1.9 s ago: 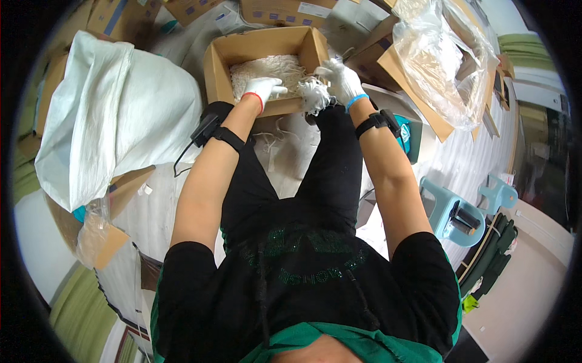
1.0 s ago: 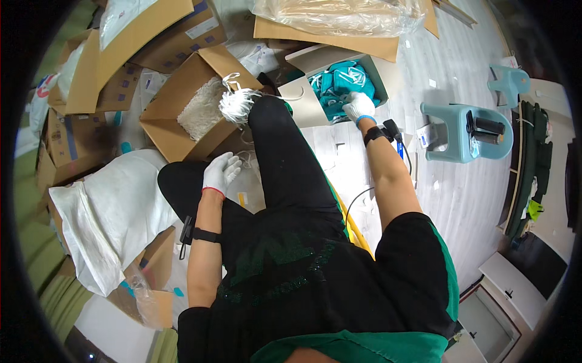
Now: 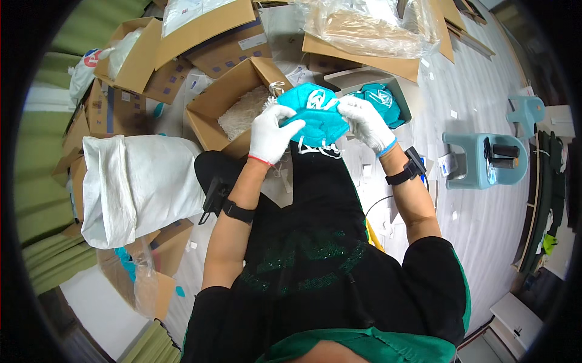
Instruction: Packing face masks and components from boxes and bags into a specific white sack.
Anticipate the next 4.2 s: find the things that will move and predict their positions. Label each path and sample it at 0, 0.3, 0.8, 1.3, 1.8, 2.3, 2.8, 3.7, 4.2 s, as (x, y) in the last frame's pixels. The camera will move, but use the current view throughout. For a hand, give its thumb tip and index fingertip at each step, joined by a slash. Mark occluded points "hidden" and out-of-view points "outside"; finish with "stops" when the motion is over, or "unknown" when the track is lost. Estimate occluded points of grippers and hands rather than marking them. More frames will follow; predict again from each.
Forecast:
stack of teal face masks: (314, 113) (282, 126) (289, 119) (265, 98) (257, 93) (283, 130) (251, 113) (252, 154) (105, 175)
white elastic mask straps: (318, 148) (289, 143) (293, 155) (286, 136) (283, 137) (303, 63) (281, 91) (324, 52) (263, 76)
left hand: (301, 126)/(294, 117) (264, 129)/(260, 121) (266, 112)/(255, 108) (257, 105)/(262, 105) (267, 96)/(265, 94) (263, 137)/(284, 157) (207, 132)/(232, 121) (229, 169)/(227, 157) (92, 191)/(80, 200)
right hand: (342, 107)/(335, 106) (360, 92)/(363, 91) (316, 90)/(298, 95) (275, 112)/(272, 111) (281, 83)/(283, 90) (307, 63)/(295, 69) (261, 108)/(267, 107) (305, 60)/(310, 64) (265, 36)/(258, 53)

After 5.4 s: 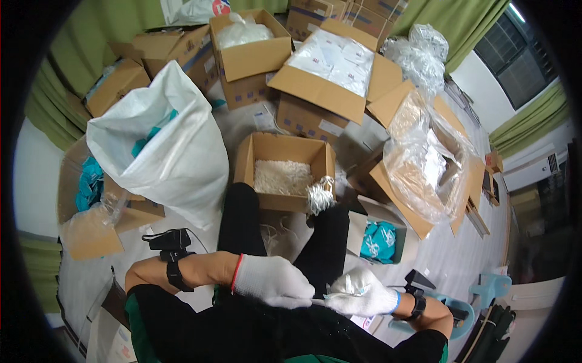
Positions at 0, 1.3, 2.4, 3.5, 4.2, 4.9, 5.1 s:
white elastic mask straps: (341, 290) (359, 230) (333, 301) (292, 216) (363, 192) (322, 178) (319, 183)
left hand: (303, 308)/(294, 299) (340, 243)/(328, 254) (229, 307)/(228, 302) (286, 238)/(271, 246) (192, 180)/(195, 189) (134, 117)/(133, 119) (122, 131)/(120, 126)
right hand: (325, 304)/(347, 306) (371, 196)/(365, 206) (346, 305)/(357, 296) (293, 209)/(290, 216) (369, 185)/(363, 195) (330, 176)/(331, 177) (333, 180)/(333, 181)

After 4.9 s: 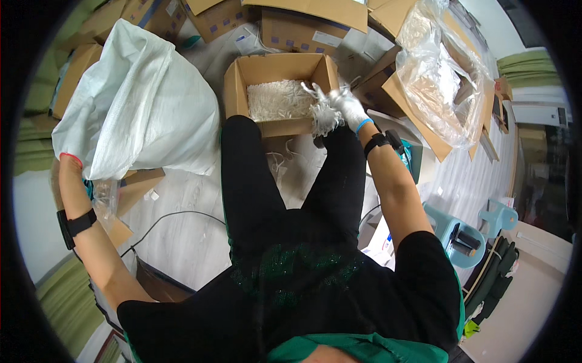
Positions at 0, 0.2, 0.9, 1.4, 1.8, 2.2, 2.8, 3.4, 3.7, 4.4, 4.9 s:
teal face mask: hidden hidden hidden hidden hidden hidden (374, 177) (383, 171) (414, 172) (379, 160) (399, 140)
teal face mask: hidden hidden hidden hidden hidden hidden hidden hidden (398, 170) (352, 155) (315, 126)
left hand: (87, 103)/(90, 104) (82, 124)/(79, 120) (110, 89)/(104, 64) (186, 123)/(190, 109) (223, 143)/(228, 134) (284, 144)/(294, 140) (300, 162)/(307, 157) (305, 158)/(311, 154) (307, 149)/(317, 135) (328, 153)/(343, 145) (294, 136)/(293, 131)
right hand: (333, 91)/(334, 92) (337, 95)/(338, 97) (385, 112)/(375, 109) (395, 163)/(399, 162) (383, 156)/(396, 156) (412, 159)/(415, 159) (388, 172)/(388, 169) (400, 167)/(399, 166) (426, 175)/(423, 177) (391, 151)/(385, 148) (418, 144)/(414, 146)

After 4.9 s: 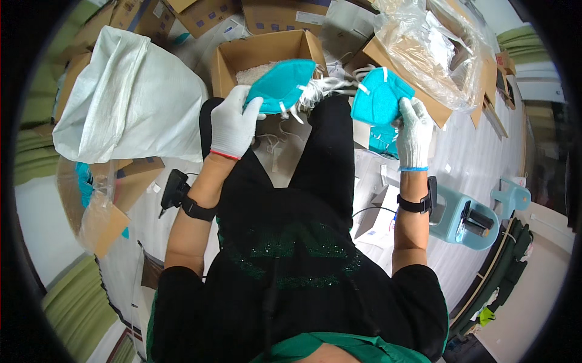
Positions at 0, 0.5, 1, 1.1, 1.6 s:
teal face mask: (380, 96) (334, 97) (308, 127) (307, 118) (288, 75)
teal face mask: (280, 86) (257, 52) (293, 82) (302, 87) (253, 74)
left hand: (259, 98)/(259, 94) (242, 79)/(235, 75) (272, 87)/(272, 80) (286, 93)/(289, 85) (272, 75)/(278, 80)
right hand: (402, 99)/(399, 102) (365, 99)/(361, 96) (333, 112)/(328, 101) (324, 100)/(319, 90) (335, 66)/(321, 56)

